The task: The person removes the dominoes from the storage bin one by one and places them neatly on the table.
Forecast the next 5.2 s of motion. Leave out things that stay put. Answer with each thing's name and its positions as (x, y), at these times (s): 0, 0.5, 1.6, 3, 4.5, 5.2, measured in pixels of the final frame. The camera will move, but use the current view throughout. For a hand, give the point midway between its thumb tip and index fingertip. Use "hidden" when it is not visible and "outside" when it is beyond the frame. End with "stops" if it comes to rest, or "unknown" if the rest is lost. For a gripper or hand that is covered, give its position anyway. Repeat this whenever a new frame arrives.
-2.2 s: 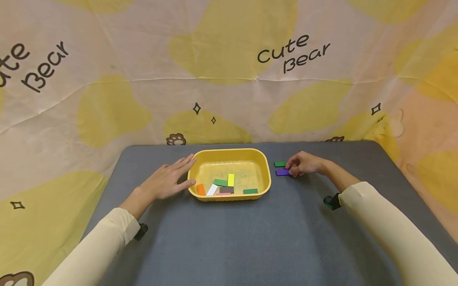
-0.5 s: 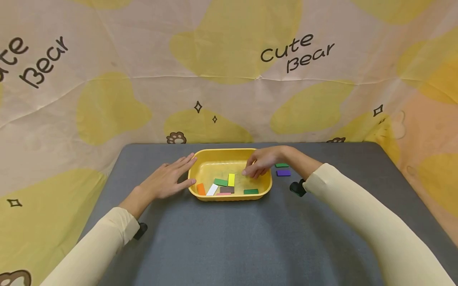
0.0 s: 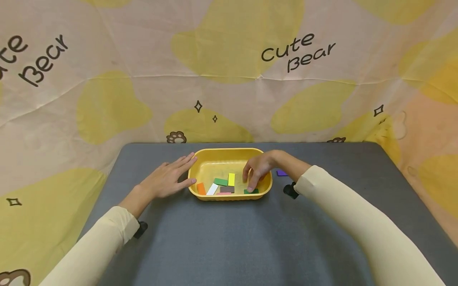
dark green domino: (251, 191) (251, 192) hidden (261, 174) (299, 165) (299, 171)
right hand: (244, 187) (243, 191) (246, 193) (257, 173) (298, 163) (297, 170)

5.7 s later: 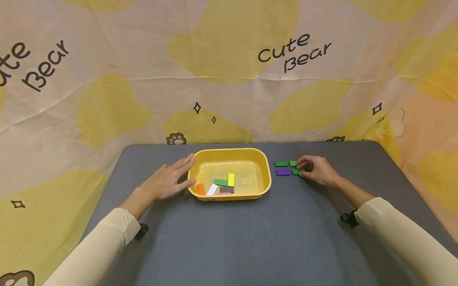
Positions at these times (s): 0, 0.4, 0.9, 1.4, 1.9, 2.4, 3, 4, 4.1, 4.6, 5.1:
right hand: (296, 170) (294, 161) (267, 153) (245, 156) (234, 164) (227, 172) (227, 175) (224, 181) (224, 180) (225, 180) (228, 182)

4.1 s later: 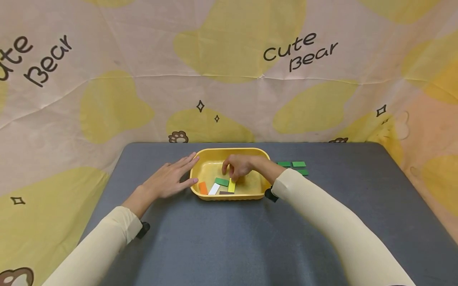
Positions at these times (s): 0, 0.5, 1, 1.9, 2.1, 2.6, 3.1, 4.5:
yellow domino: (232, 185) (232, 185) (234, 186) (247, 177) (253, 173) (272, 159) (288, 162) (291, 179)
right hand: (226, 178) (227, 177) (230, 180) (243, 171) (249, 167) (271, 155) (288, 158) (292, 176)

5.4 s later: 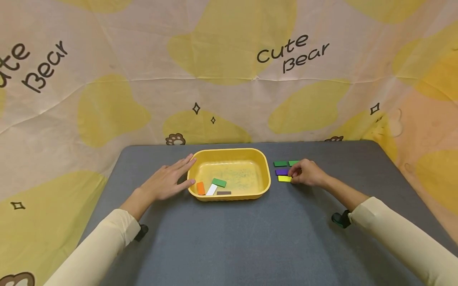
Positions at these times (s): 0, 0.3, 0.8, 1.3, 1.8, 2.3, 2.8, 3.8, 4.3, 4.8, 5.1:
right hand: (288, 180) (288, 180) (288, 180) (289, 179) (277, 150) (251, 152) (240, 162) (222, 188) (217, 191) stops

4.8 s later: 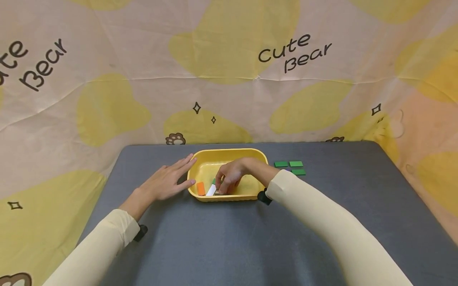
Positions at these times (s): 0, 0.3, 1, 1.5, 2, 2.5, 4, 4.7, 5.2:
brown domino: (222, 193) (222, 193) (221, 193) (221, 192) (222, 190) (227, 183) (292, 165) (301, 180) (302, 179)
right hand: (217, 193) (217, 194) (217, 195) (219, 194) (223, 189) (228, 179) (288, 165) (303, 177) (303, 177)

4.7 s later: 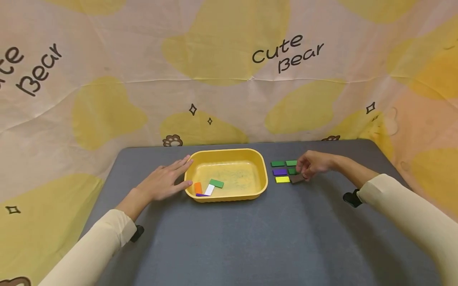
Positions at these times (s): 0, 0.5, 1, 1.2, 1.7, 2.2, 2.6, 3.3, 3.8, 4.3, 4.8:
right hand: (299, 176) (300, 176) (300, 176) (301, 176) (300, 176) (299, 170) (277, 156) (232, 163) (222, 170) (214, 178) (209, 180)

